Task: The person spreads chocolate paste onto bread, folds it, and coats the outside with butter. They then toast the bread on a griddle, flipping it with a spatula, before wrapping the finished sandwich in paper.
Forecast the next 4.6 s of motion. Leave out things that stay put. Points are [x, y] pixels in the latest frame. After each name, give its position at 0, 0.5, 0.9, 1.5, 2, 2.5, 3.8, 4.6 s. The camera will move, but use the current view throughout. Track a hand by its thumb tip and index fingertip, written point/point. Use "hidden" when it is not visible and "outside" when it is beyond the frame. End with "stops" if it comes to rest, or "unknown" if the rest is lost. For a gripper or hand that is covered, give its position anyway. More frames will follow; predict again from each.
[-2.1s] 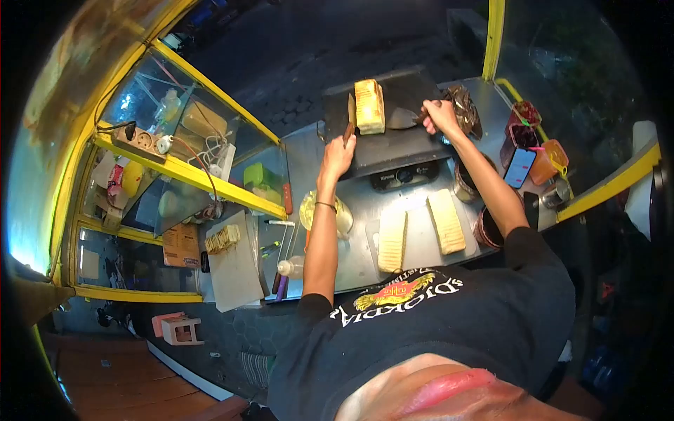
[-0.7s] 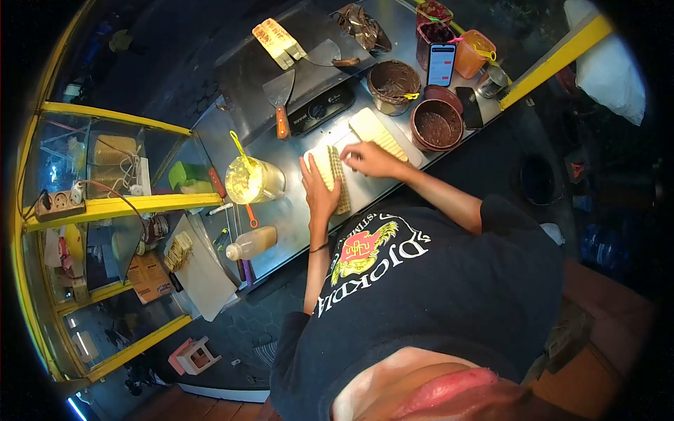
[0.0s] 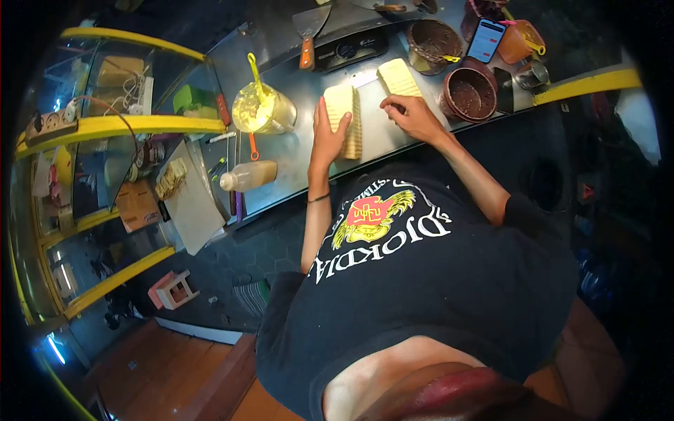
yellow-handled spreading spatula: [445, 57] [444, 44] [492, 58] [500, 92] [489, 97] [493, 91] [491, 97] [491, 100]
left hand: [349, 113]/[320, 94] [367, 128]/[345, 99] [372, 138]/[354, 111] [466, 135]/[447, 113] [469, 123]/[451, 100] [468, 122]/[448, 102] [473, 122]/[454, 105] [353, 117]/[325, 110]
right hand: [388, 107]/[384, 105] [442, 39]/[446, 37] [521, 59]/[515, 57] [514, 82]/[516, 86] [504, 92]/[501, 102] [517, 89]/[513, 99] [511, 98]/[512, 111] [514, 102]/[512, 116]

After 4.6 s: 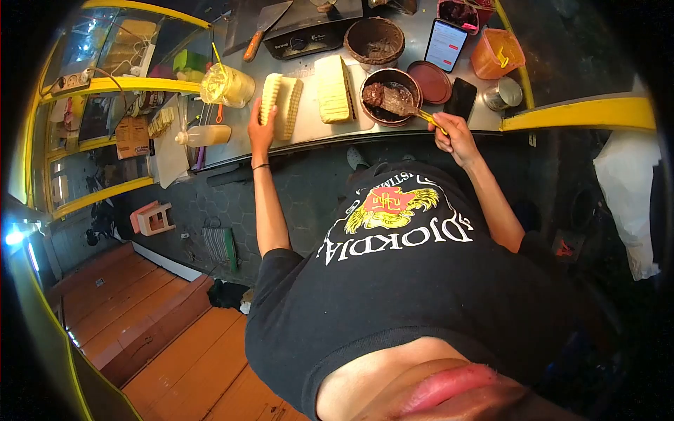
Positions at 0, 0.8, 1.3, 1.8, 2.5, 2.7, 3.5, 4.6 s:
yellow-handled spreading spatula: [406, 106] [330, 83] [269, 91] [268, 110] [269, 88] [266, 129] [271, 100] [274, 143]
left hand: [276, 104]/[260, 95] [256, 101]/[271, 97] [255, 105]/[268, 96] [258, 102]/[269, 94] [255, 101]/[268, 93] [255, 98]/[269, 90] [258, 102]/[273, 95] [259, 104]/[276, 97]
right hand: [437, 113]/[433, 128] [369, 97]/[364, 112] [285, 99]/[292, 100] [286, 114]/[292, 111] [284, 94]/[289, 89] [284, 132]/[286, 130] [290, 112]/[294, 107] [292, 154]/[294, 148]

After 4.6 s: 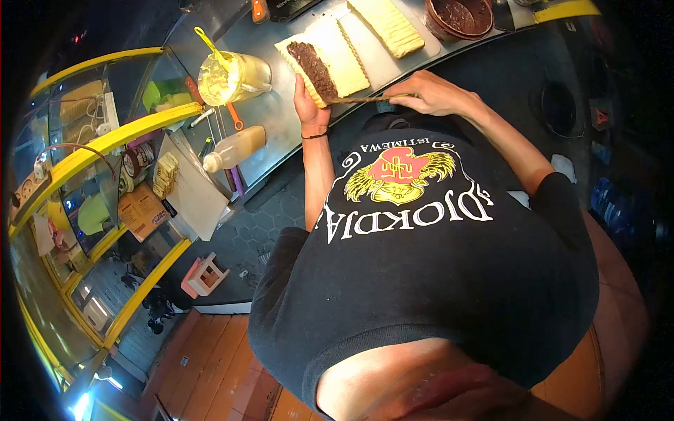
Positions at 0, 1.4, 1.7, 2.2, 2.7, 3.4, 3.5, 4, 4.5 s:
ridged split bread loaf: [324, 63] [324, 62] [325, 61] [323, 64] [326, 62] [326, 60] [328, 60] [339, 58] [328, 59]
yellow-handled spreading spatula: [358, 100] [339, 42] [324, 52] [354, 57] [478, 18] [496, 24] [485, 20] [347, 34] [338, 33]
left hand: [296, 71]/[313, 56] [287, 56]/[302, 37] [305, 50]/[288, 32] [287, 61]/[303, 48] [293, 69]/[309, 54] [287, 55]/[308, 39] [288, 52]/[309, 38] [314, 49]/[309, 27] [292, 62]/[304, 46]
right hand: [395, 102]/[386, 96] [365, 44]/[357, 50] [343, 61]/[348, 61] [388, 57]/[387, 69] [499, 20]/[493, 27] [523, 48]/[519, 60] [517, 45]/[512, 58] [367, 37]/[366, 48] [369, 39]/[370, 38]

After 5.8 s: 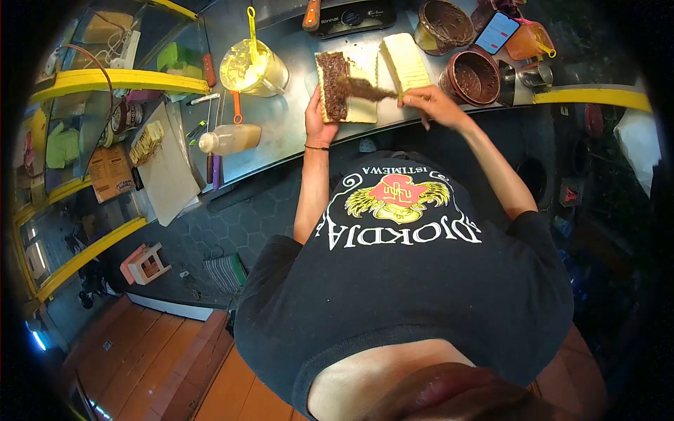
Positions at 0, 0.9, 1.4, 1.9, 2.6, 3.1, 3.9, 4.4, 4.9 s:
yellow-handled spreading spatula: [374, 92] [366, 101] [364, 68] [369, 77] [370, 60] [365, 61] [370, 120] [372, 86] [380, 116]
right hand: [406, 96]/[402, 105] [398, 101]/[401, 111] [400, 73]/[398, 71] [408, 88]/[408, 87] [402, 71]/[400, 69] [399, 73]/[399, 72] [395, 129]/[390, 141] [399, 93]/[396, 103] [412, 117]/[408, 129]

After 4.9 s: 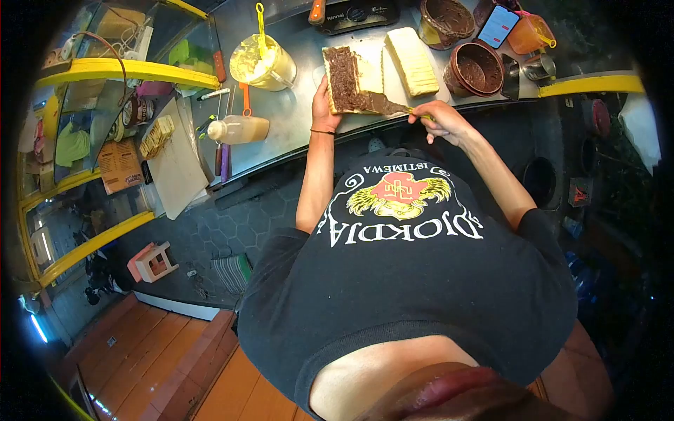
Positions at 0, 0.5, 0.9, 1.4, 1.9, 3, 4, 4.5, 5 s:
ridged split bread loaf: [353, 78] [353, 78] [355, 75] [367, 74] [356, 77] [355, 79] [358, 82] [347, 78] [344, 79]
yellow-handled spreading spatula: [385, 105] [392, 96] [382, 99] [381, 54] [391, 61] [456, 88] [347, 42] [355, 36] [380, 65]
left hand: [325, 74]/[342, 66] [323, 76]/[342, 67] [329, 69]/[337, 56] [349, 58]/[343, 37] [325, 68]/[344, 59] [322, 70]/[340, 61] [323, 73]/[339, 63] [322, 73]/[329, 56] [324, 68]/[341, 61]
right hand: [417, 105]/[414, 118] [417, 105]/[413, 116] [410, 115]/[405, 122] [400, 69]/[392, 77] [420, 74]/[422, 76] [482, 110]/[474, 120] [369, 29]/[377, 35] [382, 24]/[388, 34] [410, 71]/[407, 84]

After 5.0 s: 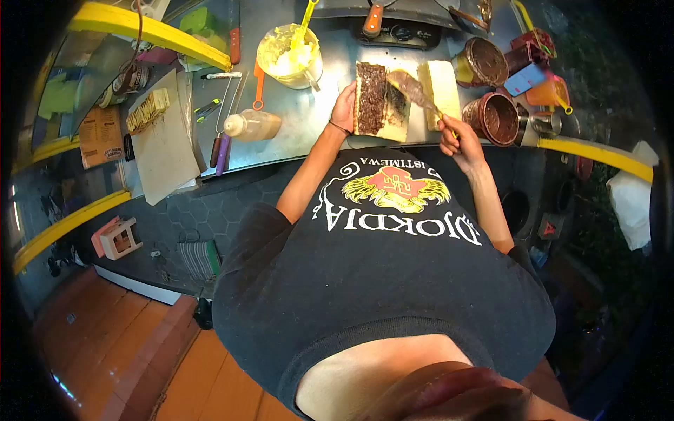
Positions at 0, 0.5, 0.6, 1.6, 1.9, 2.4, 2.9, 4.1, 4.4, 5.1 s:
metal scraper with orange wooden handle: [376, 12] [376, 12] [376, 12] [376, 12] [376, 12] [376, 12] outside [358, 1] [433, 13] [443, 25]
metal spatula with dark handle: [459, 14] [459, 14] [459, 14] [459, 14] [459, 14] [459, 14] outside [426, 3] [446, 10] [446, 10]
ridged split bread loaf: [382, 102] [383, 101] [388, 100] [398, 102] [373, 99] [397, 92] stops
yellow-handled spreading spatula: [417, 95] [447, 135] [495, 132] [496, 79] stops
left hand: [356, 80]/[375, 77] [358, 81]/[376, 77] [373, 83]/[384, 74] [407, 89]/[383, 85] [360, 83]/[373, 87] [396, 93]/[373, 65] outside/[364, 1] [323, 17]/[331, 44] [410, 23]/[420, 35] [491, 106]/[482, 100]
right hand: [448, 113]/[442, 125] [472, 155]/[465, 166] [508, 157]/[498, 166] [541, 99]/[537, 98] [410, 120]/[412, 107] [478, 45]/[494, 31] outside [455, 1]/[448, 3] [520, 48]/[514, 34] [519, 102]/[520, 101]

